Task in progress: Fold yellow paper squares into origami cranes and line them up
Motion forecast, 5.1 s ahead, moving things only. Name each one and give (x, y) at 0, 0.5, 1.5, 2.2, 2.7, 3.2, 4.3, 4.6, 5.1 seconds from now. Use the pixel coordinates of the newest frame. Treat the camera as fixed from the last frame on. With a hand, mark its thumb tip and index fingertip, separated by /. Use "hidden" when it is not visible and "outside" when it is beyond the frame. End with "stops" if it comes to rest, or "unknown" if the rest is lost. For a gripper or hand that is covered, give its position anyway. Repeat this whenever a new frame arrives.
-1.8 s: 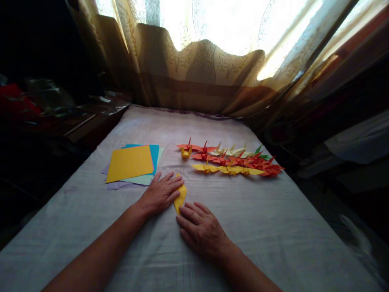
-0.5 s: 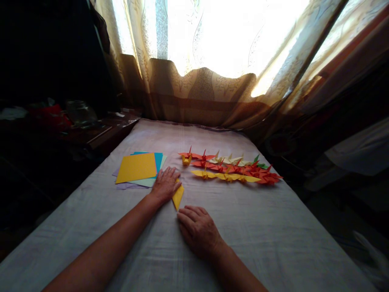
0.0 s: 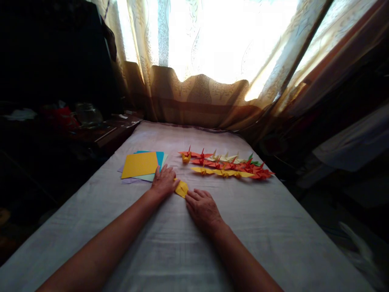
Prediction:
partly folded yellow origami paper: (181, 189) (180, 200) (188, 200) (185, 201) (184, 201) (185, 201) (179, 195) (185, 191) (186, 191)
left hand: (177, 181)/(176, 179) (174, 196)/(176, 193) (181, 217)/(182, 199) (176, 217)/(178, 201) (177, 197)/(175, 200) (179, 200)/(181, 196) (174, 188)/(180, 186) (178, 195)/(181, 188) (183, 197)/(184, 196)
right hand: (187, 203)/(183, 199) (179, 209)/(183, 192) (193, 213)/(198, 197) (180, 224)/(181, 205) (186, 219)/(183, 208) (194, 214)/(188, 206) (184, 204)/(181, 198) (197, 196)/(194, 196) (187, 196)/(186, 196)

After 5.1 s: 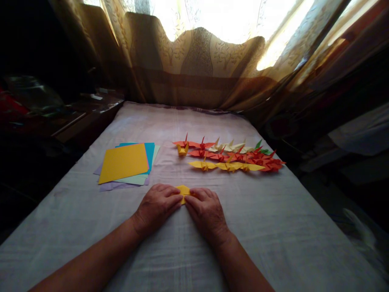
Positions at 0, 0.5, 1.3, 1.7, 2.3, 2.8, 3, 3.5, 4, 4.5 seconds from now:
left hand: (181, 203)/(182, 200) (178, 198)/(177, 200) (176, 195)/(173, 198) (176, 196)/(174, 197) (173, 195)/(174, 196) (174, 198)/(181, 198) (177, 204)/(182, 199) (179, 205)/(180, 199) (180, 206)/(181, 198) (180, 208)/(180, 199)
right hand: (185, 201)/(184, 200) (188, 197)/(187, 200) (188, 196)/(189, 200) (191, 197)/(189, 195) (191, 195)/(191, 197) (195, 196)/(193, 194) (192, 201)/(193, 195) (194, 201)/(194, 202) (195, 198)/(190, 194) (196, 198)/(188, 195)

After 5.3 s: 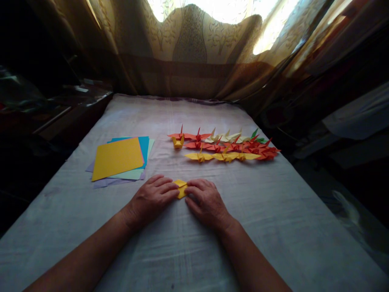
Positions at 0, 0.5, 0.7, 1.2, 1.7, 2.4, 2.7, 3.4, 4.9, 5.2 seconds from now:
left hand: (174, 195)/(179, 194) (176, 196)/(177, 196) (175, 196)/(176, 197) (174, 192)/(171, 197) (174, 190)/(170, 195) (173, 189)/(171, 189) (173, 190)/(176, 186) (169, 199)/(179, 191) stops
right hand: (188, 198)/(185, 194) (184, 196)/(183, 195) (183, 196)/(183, 194) (185, 190)/(185, 194) (186, 189)/(186, 194) (180, 190)/(186, 187) (187, 189)/(187, 188) (186, 190)/(181, 188) (184, 194)/(181, 190) (184, 190)/(181, 191)

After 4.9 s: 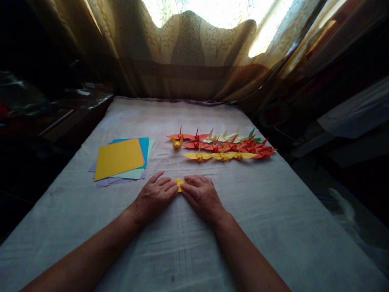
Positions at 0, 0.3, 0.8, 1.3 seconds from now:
partly folded yellow origami paper: (180, 186) (179, 185) (176, 193) (176, 189)
left hand: (175, 191)/(177, 191) (173, 191)/(177, 190) (170, 189)/(169, 194) (170, 186)/(169, 185)

